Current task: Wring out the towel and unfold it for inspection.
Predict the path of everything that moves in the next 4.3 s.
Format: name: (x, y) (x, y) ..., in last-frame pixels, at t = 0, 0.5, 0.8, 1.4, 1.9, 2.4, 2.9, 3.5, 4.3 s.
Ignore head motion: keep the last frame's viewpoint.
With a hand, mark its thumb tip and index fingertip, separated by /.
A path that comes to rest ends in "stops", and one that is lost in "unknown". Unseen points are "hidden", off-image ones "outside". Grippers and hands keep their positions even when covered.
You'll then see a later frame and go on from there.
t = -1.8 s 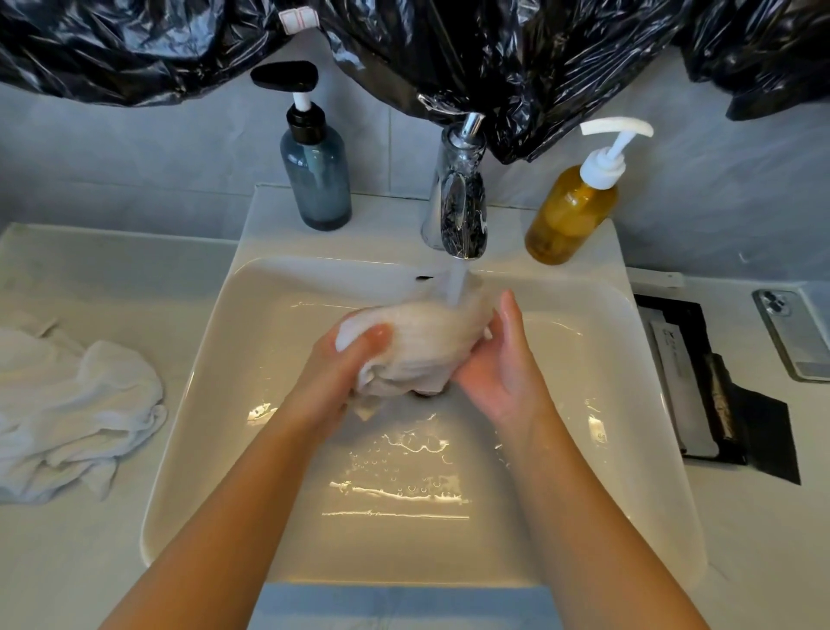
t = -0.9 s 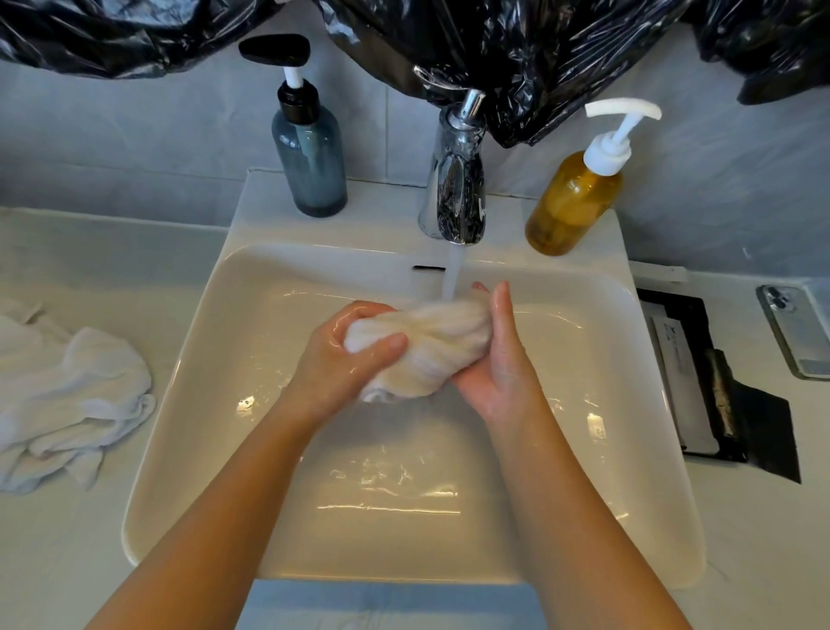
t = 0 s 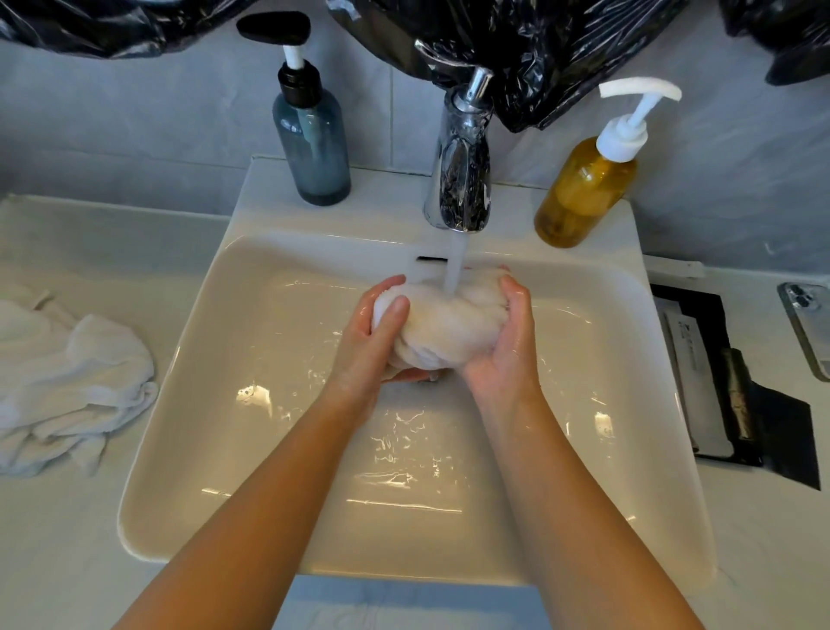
wet white towel: (444, 321) (468, 323) (442, 327) (420, 321) (415, 315) (428, 309) (483, 307) (410, 308) (464, 316)
left hand: (406, 292)/(408, 279) (433, 294)/(455, 303) (394, 283)/(404, 290) (359, 288)/(396, 292) (361, 296)/(394, 287) (364, 282)/(407, 281) (422, 296)/(437, 283) (349, 276)/(356, 269) (425, 297)/(450, 306)
right hand: (492, 272)/(471, 265) (504, 290)/(483, 275) (485, 282)/(474, 283) (464, 275)/(456, 271) (461, 278)/(452, 269) (486, 267)/(456, 255) (555, 292)/(526, 270) (505, 270)/(444, 270) (496, 281)/(478, 276)

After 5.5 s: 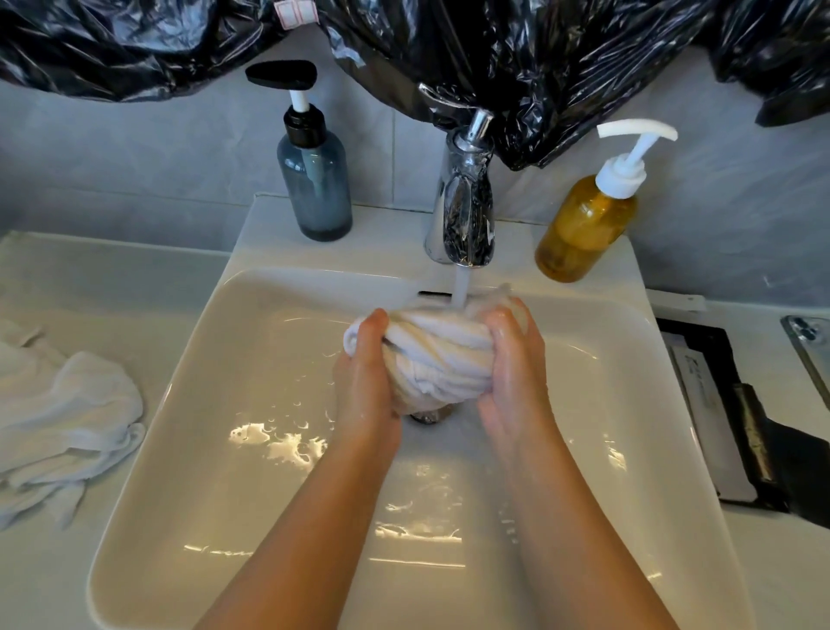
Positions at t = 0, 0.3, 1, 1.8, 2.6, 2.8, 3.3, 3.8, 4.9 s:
wet white towel: (436, 353) (442, 355) (443, 346) (450, 349) (442, 359) (448, 355) (427, 347) (438, 386) (471, 378)
left hand: (390, 312)/(405, 325) (407, 310)/(440, 333) (399, 307)/(436, 324) (432, 325)/(424, 302) (409, 324)/(424, 327) (417, 319)/(429, 319) (384, 338)/(395, 333) (407, 312)/(431, 330) (470, 355)/(454, 311)
right hand: (470, 314)/(471, 309) (465, 319)/(468, 315) (480, 302)/(468, 302) (469, 300)/(445, 321) (489, 287)/(478, 312) (497, 280)/(485, 310) (443, 324)/(458, 303) (438, 348)/(444, 313) (484, 366)/(471, 352)

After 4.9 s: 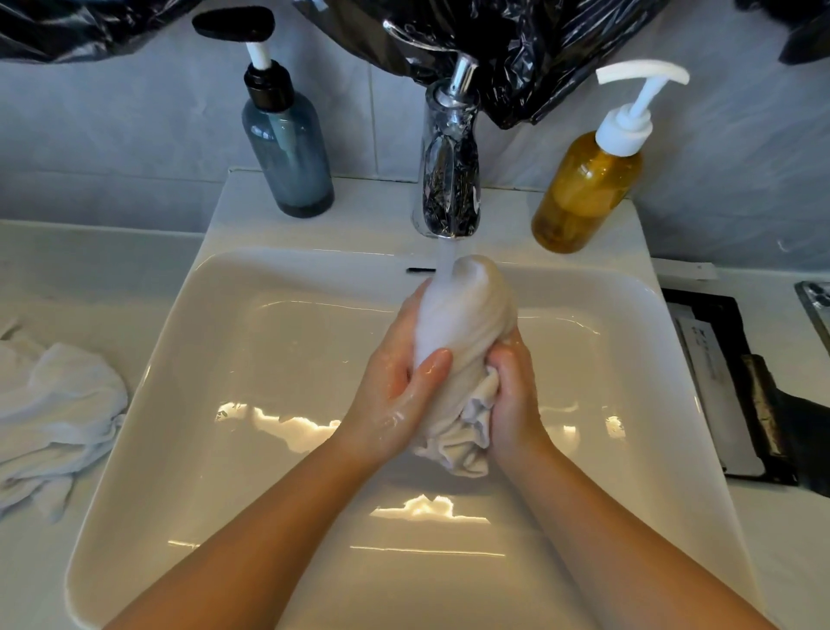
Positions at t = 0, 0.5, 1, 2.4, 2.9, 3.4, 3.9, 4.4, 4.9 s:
wet white towel: (462, 360) (426, 358) (440, 356) (455, 376) (466, 363) (448, 358) (454, 359) (444, 366) (443, 374)
left hand: (457, 336)/(443, 288) (391, 308)/(418, 326) (419, 310)/(417, 296) (414, 282)/(412, 279) (411, 259)/(424, 256) (455, 274)/(441, 277) (439, 266)/(438, 257) (456, 286)/(454, 279) (434, 272)/(437, 273)
right hand: (475, 347)/(462, 331) (442, 342)/(451, 284) (456, 332)/(465, 282) (458, 329)/(433, 354) (479, 330)/(429, 369) (408, 371)/(425, 365) (462, 386)/(433, 376) (449, 400)/(409, 394) (461, 421)/(413, 405)

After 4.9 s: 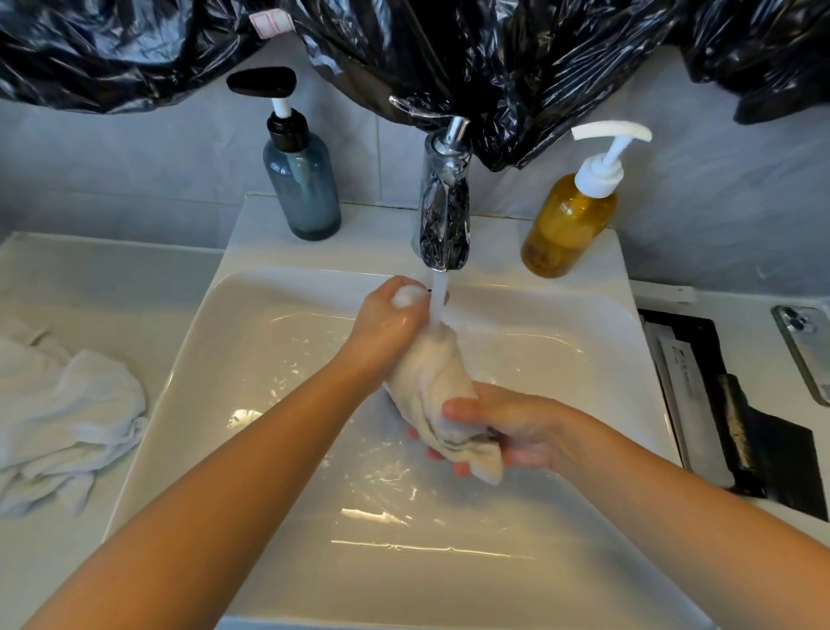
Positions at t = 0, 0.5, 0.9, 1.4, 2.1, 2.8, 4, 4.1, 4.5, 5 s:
wet white towel: (436, 387) (430, 365) (430, 367) (443, 357) (445, 347) (433, 353) (449, 355) (449, 363) (433, 370) (458, 384)
left hand: (431, 294)/(433, 294) (405, 284)/(413, 292) (408, 293)/(422, 309) (434, 330)/(420, 283) (454, 349)/(421, 300) (390, 313)/(423, 317) (405, 311)/(422, 309) (403, 306)/(414, 308) (388, 303)/(410, 313) (426, 329)/(413, 298)
right hand: (448, 430)/(408, 415) (406, 418)/(425, 387) (402, 425)/(422, 360) (414, 403)/(448, 339) (420, 397)/(462, 338) (421, 402)/(459, 329) (461, 389)/(467, 329) (472, 392)/(458, 338) (436, 399)/(446, 330) (469, 369)/(434, 386)

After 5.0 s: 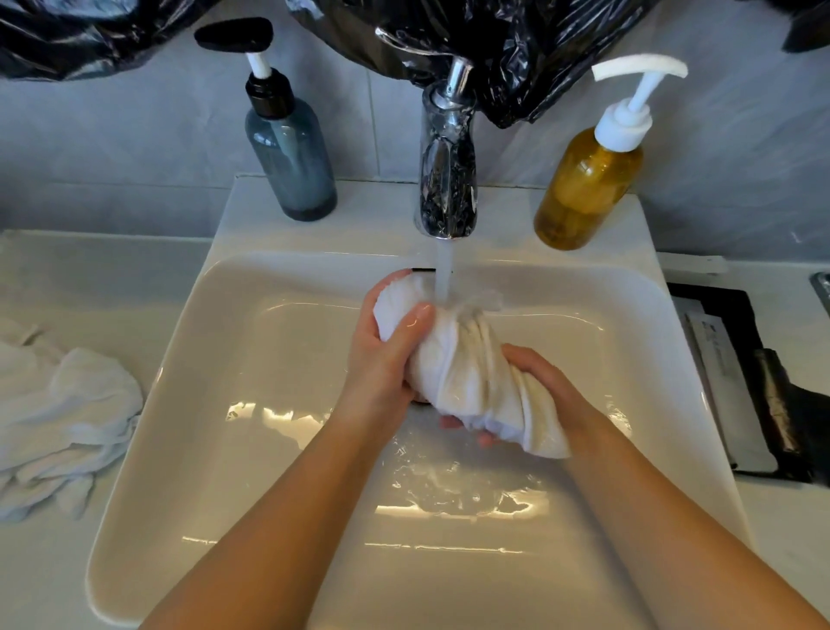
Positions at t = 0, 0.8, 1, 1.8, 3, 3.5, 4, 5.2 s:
wet white towel: (469, 369) (392, 325) (365, 319) (411, 301) (419, 330) (467, 344) (440, 331) (454, 328)
left hand: (432, 308)/(417, 278) (309, 283)/(331, 273) (283, 287)/(307, 274) (339, 280)/(378, 268) (332, 304)/(358, 294) (407, 303)/(419, 316) (354, 291)/(386, 295) (391, 293)/(401, 299)
right hand: (482, 352)/(444, 372) (444, 313)/(407, 299) (417, 325)/(400, 291) (476, 293)/(457, 270) (494, 295)/(484, 270) (529, 309)/(530, 329) (510, 287)/(489, 285) (533, 281)/(462, 281)

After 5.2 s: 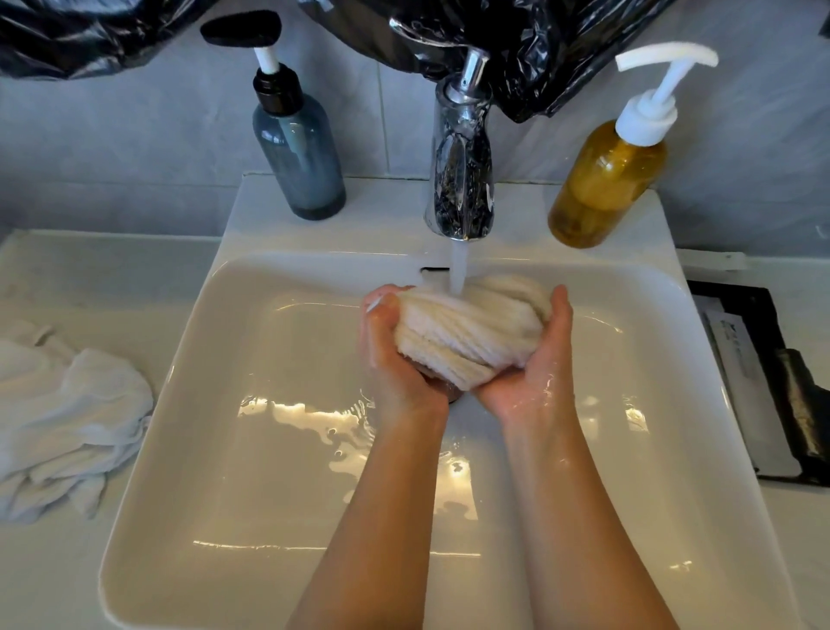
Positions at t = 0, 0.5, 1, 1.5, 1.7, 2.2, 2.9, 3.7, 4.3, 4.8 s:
wet white towel: (467, 330) (506, 325) (464, 316) (458, 333) (459, 337) (459, 358) (437, 356) (433, 349) (446, 351) (439, 340)
left hand: (402, 295)/(412, 300) (441, 293)/(444, 305) (402, 268)/(409, 277) (408, 297)/(440, 297) (421, 312)/(438, 310) (422, 256)/(433, 273) (437, 358)/(408, 289) (383, 299)/(457, 328) (452, 378)/(436, 389) (409, 297)/(423, 292)
right hand: (548, 281)/(474, 280) (568, 298)/(538, 279) (528, 270)/(499, 262) (502, 297)/(493, 283) (492, 307)/(486, 293) (482, 321)/(442, 333) (499, 295)/(459, 323) (481, 283)/(465, 281) (460, 313)/(442, 291) (485, 280)/(450, 286)

